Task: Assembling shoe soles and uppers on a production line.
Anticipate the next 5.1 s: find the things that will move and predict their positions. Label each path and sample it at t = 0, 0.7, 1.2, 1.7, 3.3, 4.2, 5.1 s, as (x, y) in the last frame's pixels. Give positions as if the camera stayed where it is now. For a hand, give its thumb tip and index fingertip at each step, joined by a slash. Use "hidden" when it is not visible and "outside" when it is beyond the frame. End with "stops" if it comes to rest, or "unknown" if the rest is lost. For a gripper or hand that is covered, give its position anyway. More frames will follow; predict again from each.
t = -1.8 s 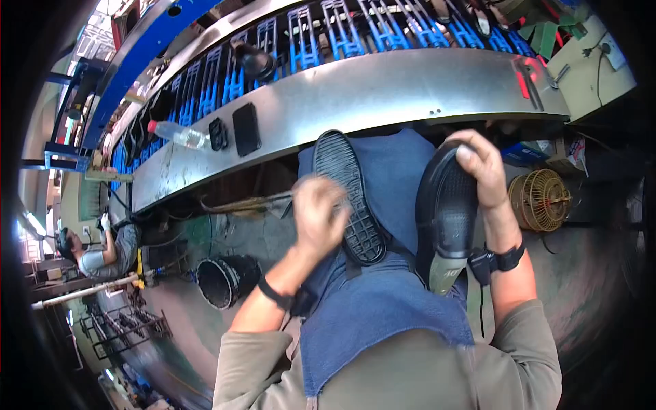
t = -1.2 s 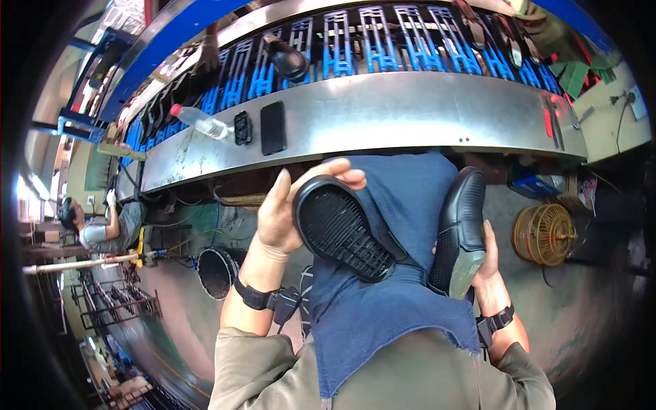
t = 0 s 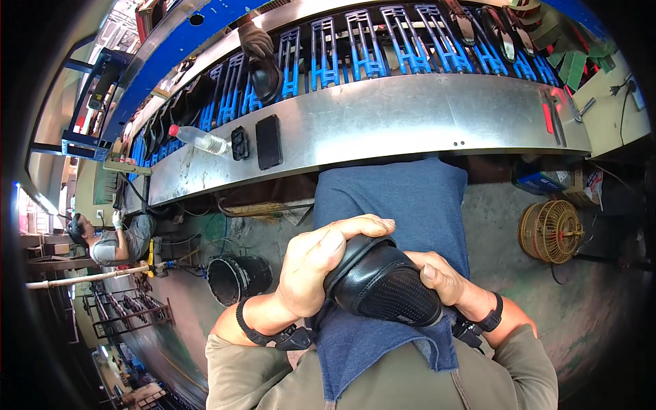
black shoe upper on green last: (387, 288) (394, 296) (406, 277) (446, 260) (444, 231) (348, 271) (359, 223)
black rubber sole: (351, 258) (358, 261) (370, 247) (416, 226) (402, 208) (347, 232) (384, 213)
left hand: (336, 245)/(381, 231) (359, 291)/(367, 239) (396, 285)/(369, 219) (414, 274)/(423, 199) (419, 268)/(385, 184) (331, 229)/(303, 175) (336, 178)/(356, 182)
right hand: (421, 269)/(388, 276) (420, 272)/(388, 277) (433, 258)/(397, 266) (470, 231)/(426, 220) (470, 211)/(422, 200) (360, 247)/(347, 211) (387, 281)/(352, 275)

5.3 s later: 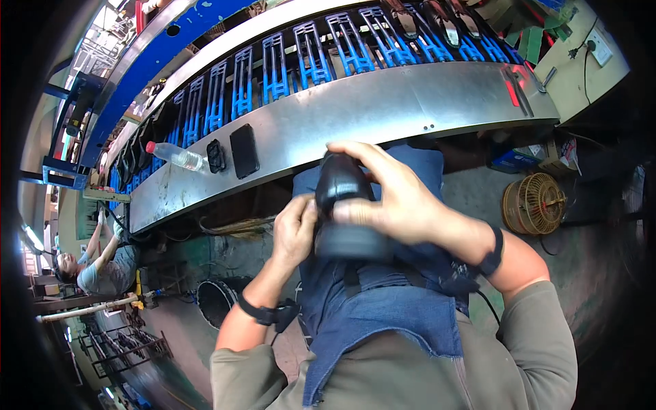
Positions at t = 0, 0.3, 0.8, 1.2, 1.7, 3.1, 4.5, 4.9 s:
black shoe upper on green last: (345, 200) (364, 210) (364, 192) (364, 192) (368, 181) (354, 233) (409, 181) (328, 100)
black rubber sole: (351, 242) (364, 206) (374, 232) (369, 202) (367, 184) (333, 199) (415, 197) (345, 112)
left hand: (311, 196)/(322, 193) (330, 140)/(348, 147) (368, 278)/(379, 270) (365, 207)/(357, 183) (359, 170)/(354, 156) (358, 233)/(304, 190) (405, 209)/(385, 170) (325, 93)/(317, 99)
right hand: (346, 208)/(336, 162) (370, 133)/(360, 143) (402, 270)/(403, 259) (378, 195)/(379, 171) (370, 168)/(376, 147) (337, 221)/(327, 153) (456, 158)/(436, 152) (419, 82)/(417, 78)

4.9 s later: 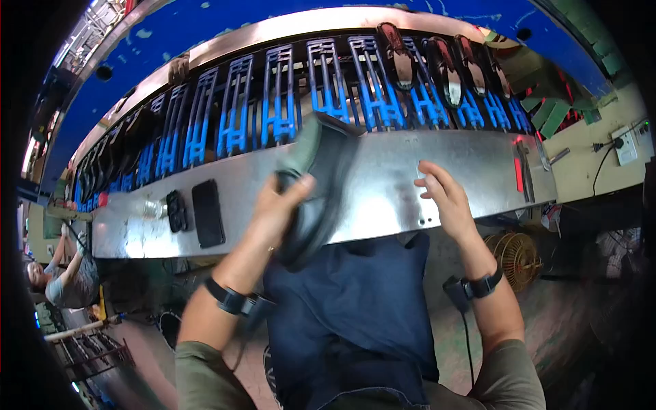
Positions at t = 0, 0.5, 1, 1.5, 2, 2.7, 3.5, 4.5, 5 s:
black shoe upper on green last: (311, 184) (205, 125) (205, 125) (205, 125) (205, 125) (205, 125) hidden hidden hidden
black rubber sole: (330, 203) (209, 139) (209, 139) (209, 139) (209, 139) (209, 139) hidden hidden hidden
black shoe upper on green last: (397, 55) (404, 82) (394, 164) (391, 172) (428, 240) (394, 357) outside outside outside
black rubber sole: hidden hidden hidden outside (302, 320) (277, 353) (305, 407) outside (328, 404)
left hand: (308, 179)/(296, 173) (250, 171)/(241, 144) (389, 88)/(352, 41) outside (349, 369)/(339, 368) (222, 337)/(257, 293) outside/(324, 384) outside/(338, 406) outside
right hand: (428, 176)/(423, 160) (389, 94)/(409, 73) (415, 199)/(431, 175) (412, 209)/(421, 186) (442, 207)/(459, 166) (430, 326)/(394, 324) outside/(335, 379) outside/(339, 380) (392, 404)/(344, 371)

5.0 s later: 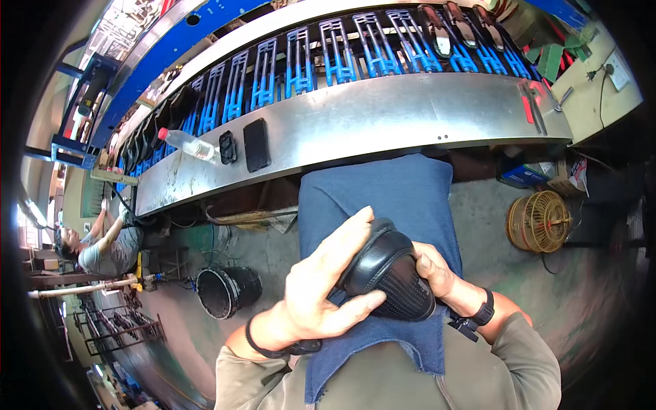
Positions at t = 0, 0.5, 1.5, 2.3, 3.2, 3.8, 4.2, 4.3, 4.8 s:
black shoe upper on green last: (395, 279) (422, 254) (434, 236) (353, 257) (361, 254) (384, 222) (390, 193) stops
black rubber sole: (361, 254) (396, 227) (417, 203) (363, 216) (381, 227) (386, 220) (395, 217) (403, 245) (394, 181)
left hand: (380, 295)/(370, 227) (423, 275)/(383, 193) (421, 240)/(411, 170) (327, 239)/(350, 182) (323, 190)/(343, 177) (344, 177)/(361, 170) (398, 216)/(397, 207) (406, 292)/(408, 281) (393, 193)/(385, 179)
right hand: (427, 260)/(379, 251) (452, 228)/(398, 228) (459, 202)/(407, 193) (368, 250)/(355, 175) (417, 285)/(399, 251) (382, 166)/(375, 159) (409, 214)/(410, 206) (428, 291)/(431, 279) (403, 190)/(404, 169)

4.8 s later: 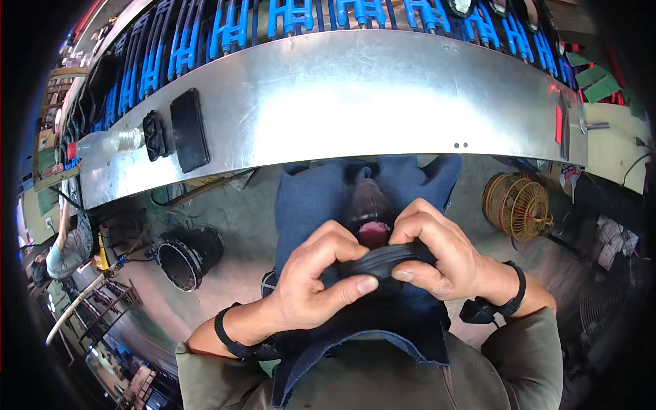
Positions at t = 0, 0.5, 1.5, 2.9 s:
black shoe upper on green last: (370, 215) (375, 211) (344, 289) (201, 41)
black rubber sole: (377, 263) (375, 209) (337, 316) (207, 52)
black shoe upper on green last: (461, 5) (461, 5) (461, 5) outside
left hand: (375, 288)/(365, 264) (367, 228)/(363, 203) (344, 297)/(300, 206) (206, 31)/(172, 33)
right hand: (390, 282)/(397, 250) (389, 218)/(402, 190) (351, 291)/(377, 224) outside

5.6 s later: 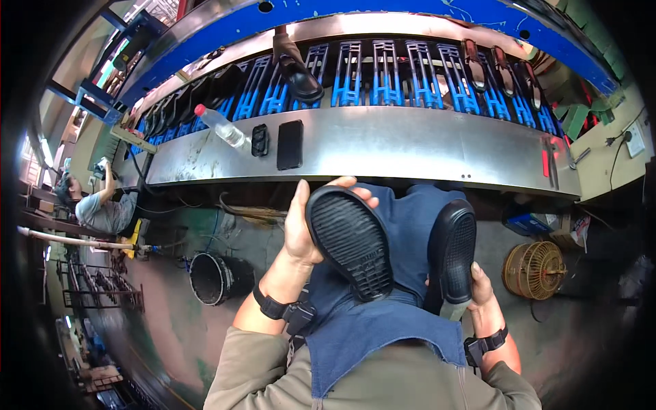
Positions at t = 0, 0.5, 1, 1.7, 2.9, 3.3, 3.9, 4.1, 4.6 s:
black shoe upper on green last: (452, 256) (413, 298) (416, 295) (427, 304) (457, 278) (452, 249) (357, 269) (373, 273) (380, 272)
black rubber sole: (350, 241) (369, 256) (371, 259) (374, 277) (429, 233) (420, 225) (371, 221) (383, 228) (385, 237)
left hand: (296, 182)/(350, 180) (369, 235)/(418, 229) (390, 250)/(432, 234) (400, 283)/(440, 248) (433, 256)/(457, 208) (435, 281)/(416, 197) (334, 235)/(370, 205) (373, 248)/(365, 186) (386, 235)/(361, 181)
right hand: (475, 263)/(437, 260) (459, 292)/(397, 268) (456, 290)/(407, 268) (459, 300)/(406, 278) (474, 248)/(423, 252) (470, 231)/(421, 216) (382, 250)/(394, 201) (385, 258)/(393, 200) (403, 243)/(392, 207)

